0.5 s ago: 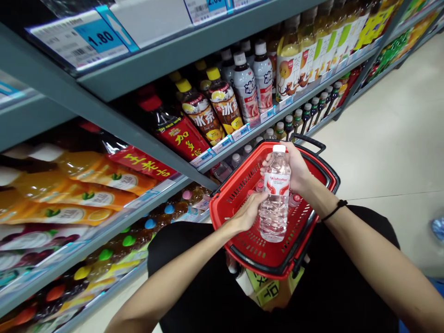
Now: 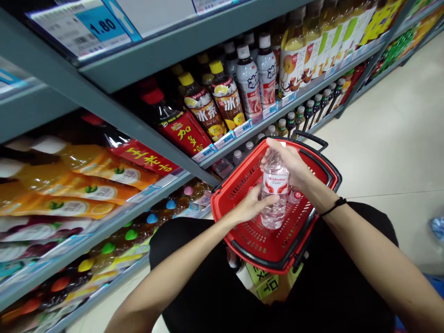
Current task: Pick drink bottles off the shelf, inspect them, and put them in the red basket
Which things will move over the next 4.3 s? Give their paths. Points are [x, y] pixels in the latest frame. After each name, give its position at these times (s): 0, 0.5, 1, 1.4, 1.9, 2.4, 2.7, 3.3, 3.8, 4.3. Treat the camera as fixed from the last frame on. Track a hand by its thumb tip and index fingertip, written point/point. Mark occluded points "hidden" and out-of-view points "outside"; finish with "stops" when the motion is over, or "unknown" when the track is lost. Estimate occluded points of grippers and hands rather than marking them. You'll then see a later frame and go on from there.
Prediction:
clear water bottle with white cap and red-white label: [275, 187] [296, 191] [300, 195] [292, 189] [277, 183] [271, 182] [271, 184] [272, 185] [281, 180] [290, 202]
left hand: [280, 196]/[280, 188] [290, 215]/[295, 201] [302, 226]/[309, 218] [292, 205]/[299, 209] [280, 186]/[273, 183] [259, 169]/[288, 189] [258, 172]/[284, 190] [258, 173]/[285, 190] [278, 186]/[275, 183] [296, 220]/[281, 202]
right hand: [267, 137]/[268, 154] [318, 137]/[290, 153] [331, 124]/[301, 162] [317, 116]/[295, 153] [283, 127]/[273, 143] [275, 136]/[273, 144] [275, 137]/[274, 146] [274, 138]/[274, 147] [287, 127]/[279, 147] [287, 160]/[275, 169]

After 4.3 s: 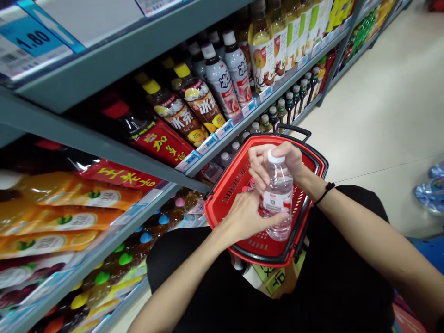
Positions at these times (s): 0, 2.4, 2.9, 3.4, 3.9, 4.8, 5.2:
clear water bottle with white cap and red-white label: hidden outside outside outside outside [196, 110] [236, 158]
left hand: [287, 212]/[271, 197] [248, 206]/[243, 203] outside unknown
right hand: [266, 154]/[257, 165] [275, 202]/[276, 197] [265, 190]/[266, 185] [266, 189]/[261, 174] [271, 189]/[265, 175] [261, 147]/[259, 151] [239, 167]/[240, 177]

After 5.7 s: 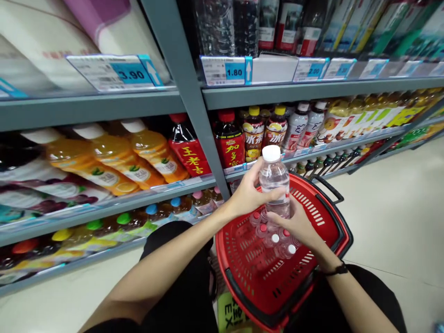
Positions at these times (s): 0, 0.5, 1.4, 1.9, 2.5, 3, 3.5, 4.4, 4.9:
left hand: [287, 193]/[279, 163] [286, 191]/[279, 166] [282, 180]/[274, 165] [264, 163]/[271, 167] [265, 163]/[274, 166] [265, 161]/[268, 169] [264, 158]/[275, 166] [269, 164]/[274, 169] [278, 173]/[278, 171]
right hand: [265, 213]/[269, 198] [266, 214]/[266, 199] [273, 211]/[265, 205] [272, 214]/[268, 215] [277, 208]/[271, 212] [272, 210]/[279, 201] [291, 202]/[266, 200] [283, 202]/[269, 204] [284, 195]/[272, 196]

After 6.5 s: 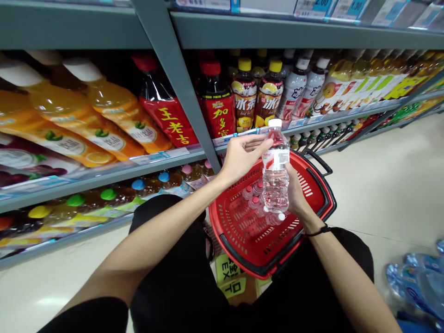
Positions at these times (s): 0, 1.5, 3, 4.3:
clear water bottle with white cap and red-white label: [275, 168] [265, 159] [278, 160] [263, 173]
left hand: [273, 143]/[270, 138] [268, 135]/[260, 136] [262, 138]/[269, 128] [255, 169]/[250, 156]

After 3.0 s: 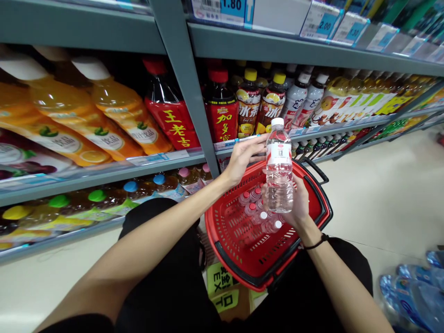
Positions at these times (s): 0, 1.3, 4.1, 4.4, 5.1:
clear water bottle with white cap and red-white label: [279, 167] [263, 179] [238, 213] stops
clear water bottle with white cap and red-white label: hidden hidden outside outside [334, 144]
left hand: [265, 145]/[272, 136] [257, 175]/[252, 162] outside outside [350, 163]/[341, 115]
right hand: [288, 171]/[271, 176] [278, 173]/[274, 186] [278, 204]/[282, 211] [277, 205]/[284, 211] [318, 170]/[289, 174]

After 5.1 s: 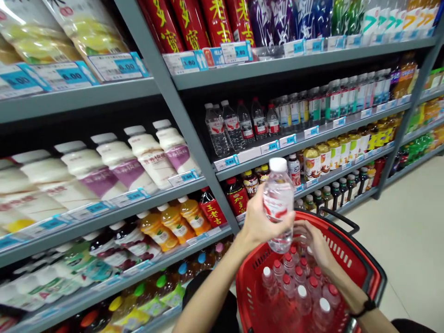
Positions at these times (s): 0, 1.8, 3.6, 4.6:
clear water bottle with white cap and red-white label: [279, 205] [290, 220] [291, 232] [274, 223]
left hand: [291, 214]/[277, 191] [304, 233]/[283, 192] [295, 220]/[286, 201] [260, 196]/[268, 198]
right hand: [302, 219]/[288, 228] [296, 216]/[278, 216] unknown

